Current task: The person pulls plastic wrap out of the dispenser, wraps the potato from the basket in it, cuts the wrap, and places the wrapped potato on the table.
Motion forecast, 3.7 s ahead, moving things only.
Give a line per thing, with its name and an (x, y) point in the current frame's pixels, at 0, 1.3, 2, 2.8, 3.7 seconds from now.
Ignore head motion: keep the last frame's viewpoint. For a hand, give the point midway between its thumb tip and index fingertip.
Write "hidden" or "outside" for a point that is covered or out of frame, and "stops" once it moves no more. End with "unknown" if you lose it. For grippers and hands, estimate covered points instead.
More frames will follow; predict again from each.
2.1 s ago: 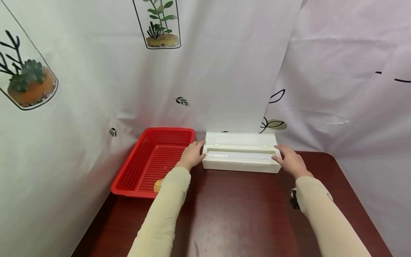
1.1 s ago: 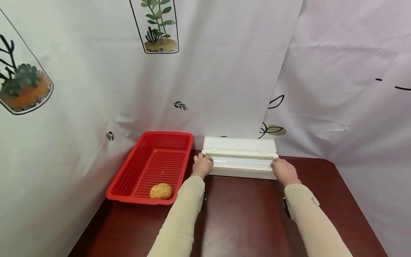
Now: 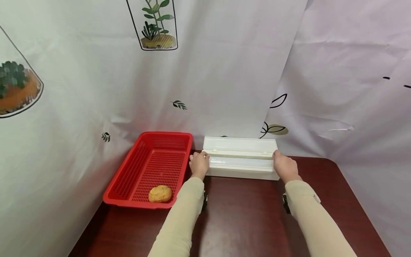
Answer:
clear plastic wrap sheet: (241, 163) (244, 155) (243, 151) (244, 144) (245, 137)
left hand: (206, 156) (204, 141) (200, 132) (199, 120) (196, 107)
right hand: (276, 159) (281, 141) (285, 133) (290, 122) (298, 109)

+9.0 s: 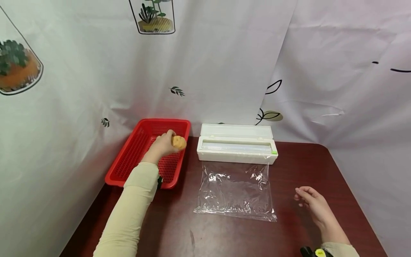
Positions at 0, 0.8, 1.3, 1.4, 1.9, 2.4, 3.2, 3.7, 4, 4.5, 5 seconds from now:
yellow-brown potato: (179, 143) (212, 147) (235, 155) (238, 157) (240, 175) (241, 177) (241, 176) stops
left hand: (173, 143) (208, 148) (233, 156) (235, 158) (237, 176) (238, 179) (236, 178) (235, 177) (239, 174) (263, 151) (274, 156)
right hand: (297, 191) (299, 191) (299, 190) (299, 190) (298, 191) (299, 193) (296, 191) (286, 168) (275, 154) stops

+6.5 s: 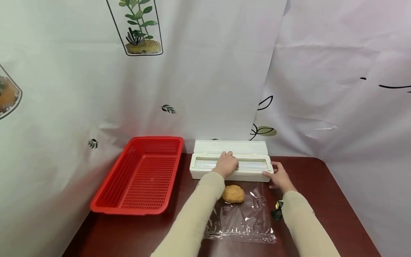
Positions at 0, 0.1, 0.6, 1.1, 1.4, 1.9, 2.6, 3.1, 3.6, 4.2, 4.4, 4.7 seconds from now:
clear plastic wrap sheet: (239, 211) (239, 211) (239, 211) (239, 211) (239, 211) (239, 211) (230, 213) (228, 214) (230, 208) (230, 194) stops
left hand: (236, 171) (228, 171) (193, 168) (189, 165) (191, 165) (192, 164) (194, 233) (191, 226) (197, 197) (198, 182) (200, 185) (200, 191)
right hand: (265, 168) (266, 168) (267, 169) (267, 169) (267, 169) (268, 168) (267, 230) (271, 232) (268, 225) (266, 186) (263, 189) (260, 194)

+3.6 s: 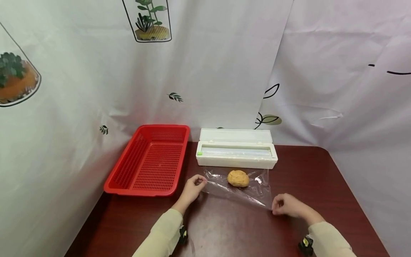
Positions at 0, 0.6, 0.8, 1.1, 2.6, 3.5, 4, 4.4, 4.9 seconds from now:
yellow-brown potato: (238, 178) (238, 178) (238, 178) (238, 178) (238, 180) (239, 180) (242, 183) (237, 186) (239, 189)
clear plastic wrap sheet: (238, 188) (238, 177) (238, 178) (237, 179) (237, 181) (238, 182) (240, 184) (238, 187) (240, 189)
left hand: (203, 183) (204, 170) (206, 173) (206, 178) (204, 179) (208, 182) (203, 180) (207, 170) (227, 169)
right hand: (272, 210) (270, 174) (268, 177) (264, 181) (265, 186) (263, 187) (270, 188) (263, 202) (250, 216)

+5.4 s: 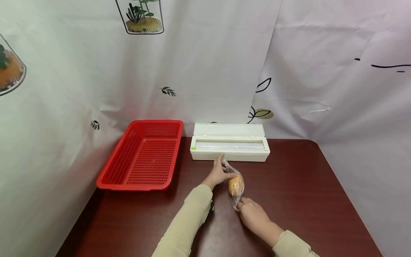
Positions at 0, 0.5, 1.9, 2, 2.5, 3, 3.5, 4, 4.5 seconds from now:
left hand: (228, 165) (229, 181) (228, 181) (228, 182) (229, 183) (228, 181) (226, 182) (227, 185) unknown
right hand: (238, 212) (237, 208) (241, 168) (240, 166) (234, 164) (234, 174) (234, 186) (236, 192) unknown

